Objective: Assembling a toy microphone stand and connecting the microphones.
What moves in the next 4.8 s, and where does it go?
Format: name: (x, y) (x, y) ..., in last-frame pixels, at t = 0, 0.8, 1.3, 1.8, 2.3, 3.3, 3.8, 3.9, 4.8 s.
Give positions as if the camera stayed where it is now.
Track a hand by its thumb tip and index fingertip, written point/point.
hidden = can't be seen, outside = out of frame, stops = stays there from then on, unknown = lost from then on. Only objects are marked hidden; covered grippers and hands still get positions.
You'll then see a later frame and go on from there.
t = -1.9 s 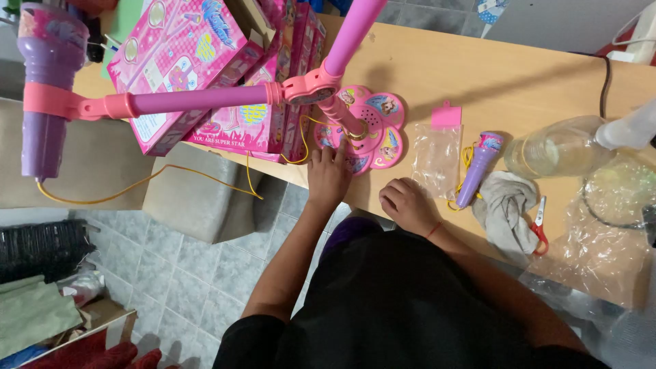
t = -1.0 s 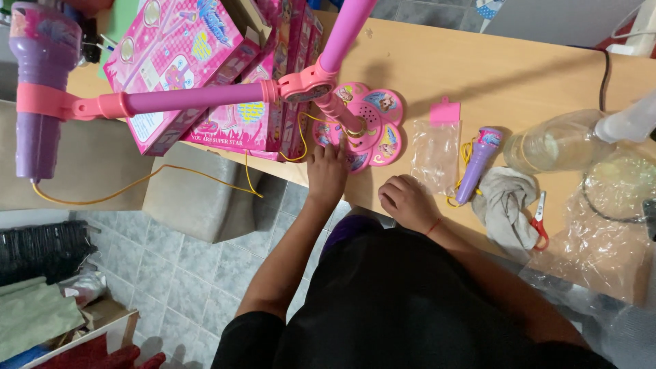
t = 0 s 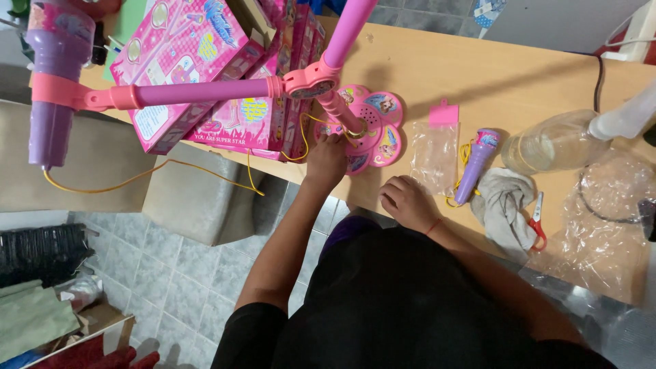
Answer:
purple toy microphone with yellow cord: (55, 82) (55, 82) (55, 82) (55, 82) (55, 82) (55, 82) (55, 82) (55, 82) (91, 66)
left hand: (342, 157)/(344, 141) (348, 168)/(342, 136) (346, 165)/(341, 135) (344, 165)/(343, 136) (344, 166)/(342, 140) (344, 172)/(344, 148) (261, 193)/(265, 175) (152, 210)/(126, 193) (57, 129)/(35, 91)
right hand: (380, 195)/(382, 196) (381, 195)/(382, 196) (381, 195)/(384, 196) (381, 195)/(382, 196) (380, 194)/(381, 196) (380, 195)/(382, 196) (378, 197)/(382, 195) (377, 196)/(380, 193) (317, 189)/(314, 186)

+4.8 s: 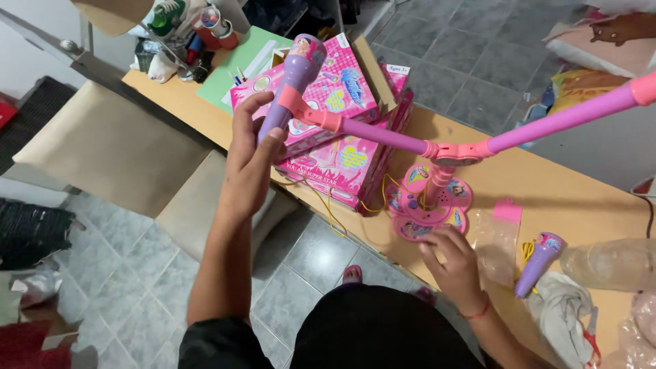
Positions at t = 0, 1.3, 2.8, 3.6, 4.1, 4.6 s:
purple toy microphone with yellow cord: (290, 92) (267, 245) (504, 303) outside outside outside
left hand: (277, 132)/(271, 99) (295, 236)/(312, 219) (489, 311)/(488, 288) (456, 298)/(462, 278) stops
right hand: (422, 242)/(418, 238) (287, 112)/(298, 76) (493, 302)/(485, 276) outside outside outside

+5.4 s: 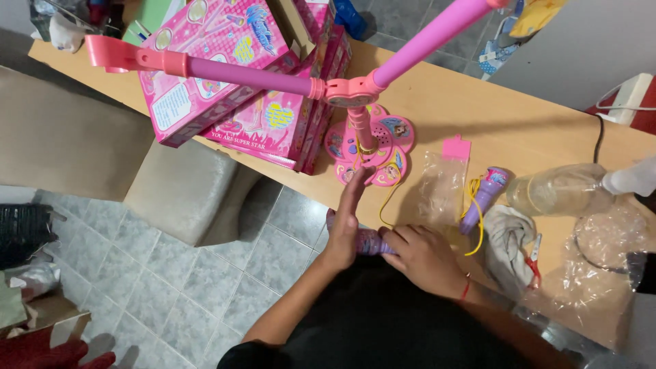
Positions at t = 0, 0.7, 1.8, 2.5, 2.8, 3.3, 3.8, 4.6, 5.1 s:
purple toy microphone with yellow cord: (371, 243) (320, 208) (242, 183) (287, 215) (298, 209) (372, 234) (364, 175) (351, 205) (366, 207)
left hand: (350, 221)/(363, 166) (283, 196)/(327, 173) (250, 191)/(273, 167) (284, 233)/(294, 225) (296, 225)/(311, 211) (368, 254)/(394, 238) (369, 201)/(379, 167) (360, 230)/(368, 202) (375, 235)/(387, 204)
right hand: (384, 253)/(385, 236) (331, 224)/(341, 201) (358, 162)/(364, 158) (330, 230)/(318, 250) (428, 230)/(436, 245) (483, 250)/(452, 269) (397, 255)/(400, 286) (585, 202)/(549, 201) (533, 228)/(497, 245)

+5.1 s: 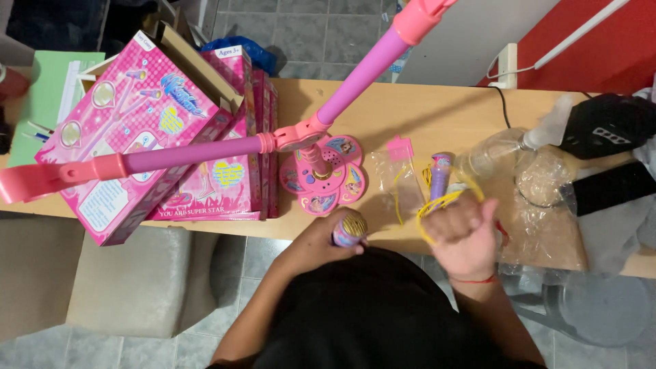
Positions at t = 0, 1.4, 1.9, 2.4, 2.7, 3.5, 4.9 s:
purple toy microphone with yellow cord: (348, 232) (351, 256) (360, 228) (347, 220) (361, 232) (344, 224) (380, 233)
left hand: (367, 256)/(366, 221) (375, 281)/(382, 241) (362, 207)/(378, 205) (352, 200)/(358, 194) (371, 234)/(412, 238) (366, 218)/(368, 212) (393, 235)/(396, 216)
right hand: (498, 201)/(475, 225) (414, 248)/(405, 283) (446, 175)/(425, 173) (381, 264)/(383, 271) (384, 283)/(398, 292) (388, 260)/(385, 255) (408, 275)/(400, 266)

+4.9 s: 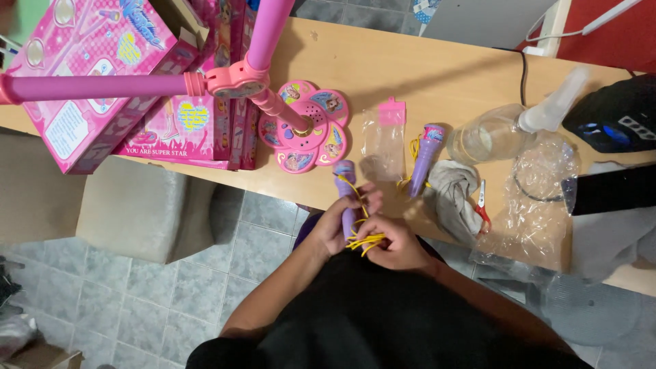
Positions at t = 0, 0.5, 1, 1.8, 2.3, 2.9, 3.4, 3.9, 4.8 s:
purple toy microphone with yellow cord: (347, 200) (321, 190) (306, 187) (269, 192) (331, 255) (319, 254) (290, 254) (268, 241) (196, 227)
left hand: (361, 204)/(371, 184) (344, 190)/(336, 179) (332, 188)/(324, 172) (305, 202)/(295, 169) (335, 278)/(342, 255) (319, 272)/(328, 252) (288, 270)/(302, 245) (267, 267)/(273, 254) (206, 250)/(214, 234)
right hand: (365, 246)/(358, 236) (373, 212)/(360, 208) (379, 232)/(365, 208) (417, 222)/(418, 212) (451, 280)/(443, 263) (404, 192)/(411, 181) (419, 197)/(427, 192) (291, 254)/(295, 225) (450, 311)/(440, 310)

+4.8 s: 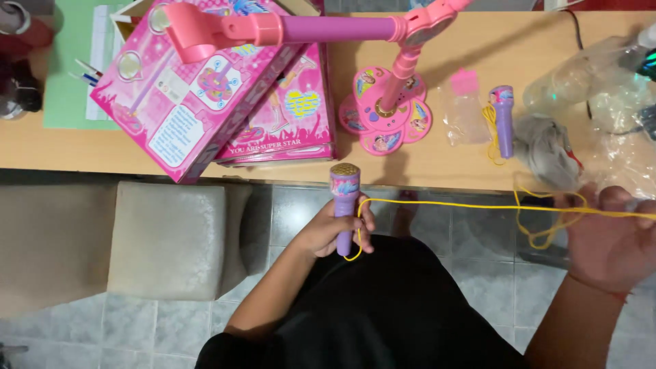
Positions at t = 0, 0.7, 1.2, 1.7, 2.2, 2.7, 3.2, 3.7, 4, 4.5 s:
purple toy microphone with yellow cord: (344, 208) (360, 200) (359, 180) (333, 176) (337, 173) (349, 183) (344, 181) (345, 190) (349, 190) (359, 200)
left hand: (362, 228)/(363, 211) (380, 216)/(380, 211) (388, 191)/(384, 187) (351, 167)/(348, 164) (358, 170)/(357, 167) (369, 184)/(368, 180) (370, 183)/(363, 180) (366, 188)/(363, 185) (371, 198)/(366, 186) (381, 220)/(380, 202)

